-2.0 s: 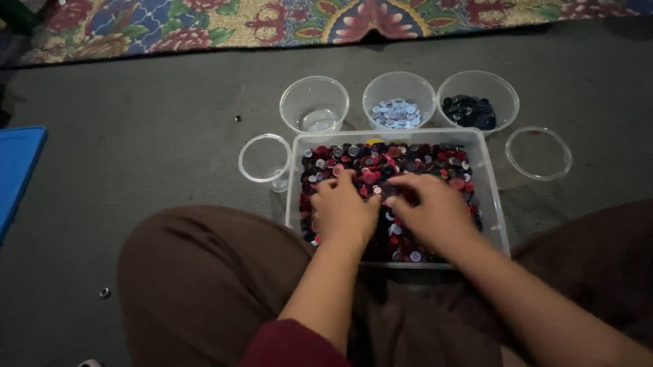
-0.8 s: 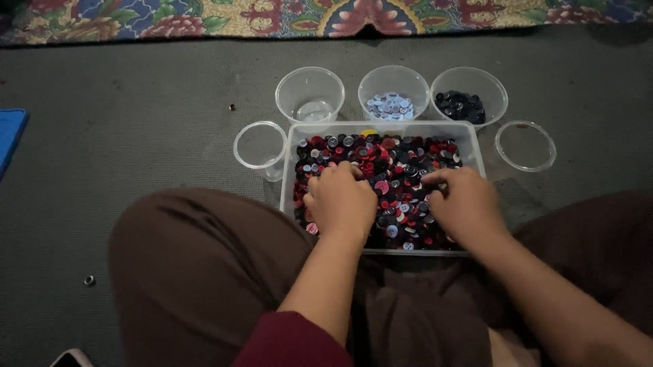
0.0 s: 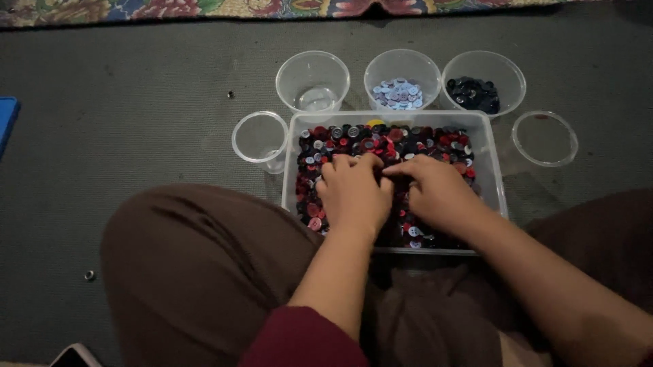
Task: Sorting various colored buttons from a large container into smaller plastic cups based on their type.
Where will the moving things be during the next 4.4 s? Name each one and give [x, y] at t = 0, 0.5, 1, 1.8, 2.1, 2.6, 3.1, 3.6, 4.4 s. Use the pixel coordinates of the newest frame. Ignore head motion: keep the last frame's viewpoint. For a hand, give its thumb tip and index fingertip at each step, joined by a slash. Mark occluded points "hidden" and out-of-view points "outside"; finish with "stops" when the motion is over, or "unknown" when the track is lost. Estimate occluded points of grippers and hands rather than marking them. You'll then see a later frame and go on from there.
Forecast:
light blue button: hidden hidden hidden [344, 167] [344, 169] [358, 167] [362, 167] hidden hidden
left hand: [382, 180]/[379, 170] [366, 183]/[363, 169] [348, 172]/[346, 169] [343, 166]/[341, 170] [339, 170]/[339, 171] [355, 170]/[354, 170] [362, 174]/[362, 168] [378, 149]/[381, 156] [369, 188]/[360, 178]
right hand: [418, 186]/[389, 172] [407, 200]/[380, 178] [416, 205]/[394, 210] [369, 184]/[362, 181] [371, 189]/[369, 183] [392, 189]/[400, 182] [403, 198]/[403, 181] [415, 190]/[415, 184] [434, 85]/[438, 65]

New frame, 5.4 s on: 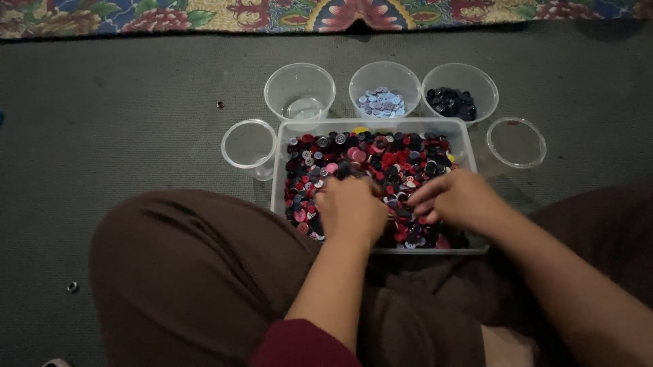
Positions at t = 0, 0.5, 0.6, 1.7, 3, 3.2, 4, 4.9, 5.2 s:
light blue button: hidden hidden hidden hidden [410, 178] [412, 176] [405, 125] hidden hidden
left hand: [370, 199]/[379, 198] [391, 191]/[388, 183] [391, 193]/[390, 185] [393, 193]/[387, 192] [374, 186]/[375, 184] [372, 184]/[373, 183] [370, 190]/[367, 192] [353, 170]/[353, 168] [380, 187]/[379, 184]
right hand: [437, 206]/[412, 202] [452, 192]/[434, 177] [452, 192]/[433, 179] [445, 197]/[430, 189] [415, 183]/[414, 176] [414, 182]/[416, 178] [411, 117]/[403, 128] [375, 217]/[355, 205] [432, 190]/[417, 180]

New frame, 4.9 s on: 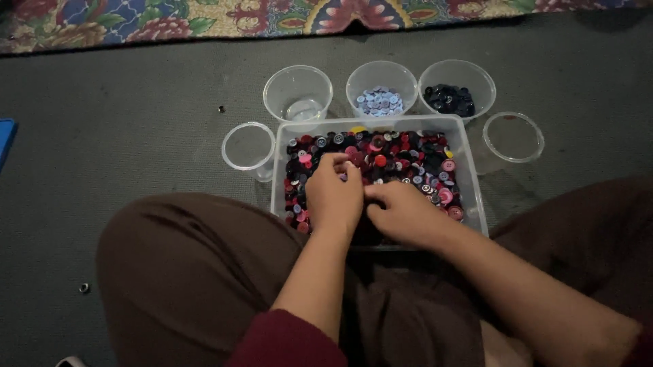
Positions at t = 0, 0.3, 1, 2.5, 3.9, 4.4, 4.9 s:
left hand: [348, 166]/[348, 163] [375, 182]/[375, 179] [362, 182]/[354, 169] [372, 171]/[361, 171] [378, 135]/[370, 128] [386, 168]/[390, 164] [389, 172]/[388, 167]
right hand: [371, 211]/[350, 200] [427, 184]/[412, 174] [415, 195]/[417, 186] [404, 106]/[407, 83] [414, 161]/[415, 163] [419, 176]/[417, 174] [426, 181]/[416, 166]

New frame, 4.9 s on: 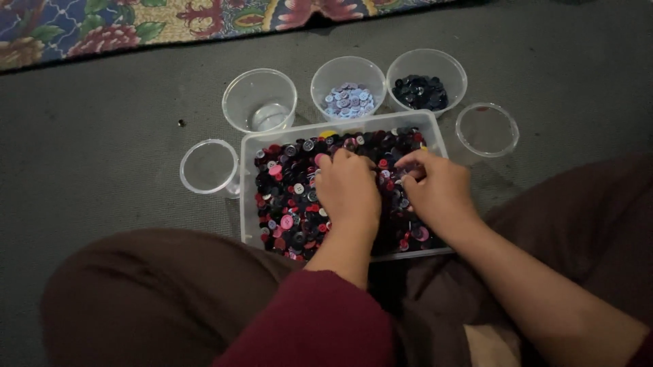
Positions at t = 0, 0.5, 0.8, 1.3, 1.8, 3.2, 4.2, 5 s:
light blue button: hidden hidden hidden hidden hidden [373, 185] [365, 106] hidden
left hand: [372, 175]/[371, 170] [363, 184]/[359, 181] [341, 190]/[335, 190] [325, 188]/[331, 185] [306, 178]/[312, 174] [361, 197]/[362, 186] [326, 185]/[327, 185] [307, 168]/[297, 160]
right hand: [410, 183]/[399, 168] [387, 90]/[390, 61] [381, 167]/[376, 158] [396, 175]/[397, 174] [394, 87]/[406, 68] [379, 190]/[377, 184] [370, 107]/[370, 108] [375, 197]/[389, 160]

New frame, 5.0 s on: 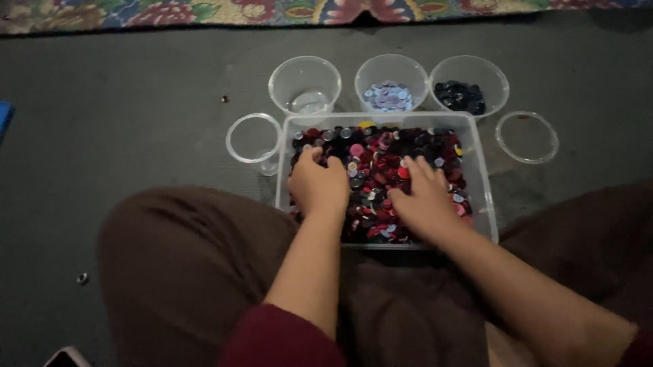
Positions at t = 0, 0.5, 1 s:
left hand: [331, 160]/[320, 153] [358, 204]/[303, 181] [394, 187]/[332, 192]
right hand: [392, 194]/[407, 162] [421, 218]/[433, 205] [383, 205]/[401, 203]

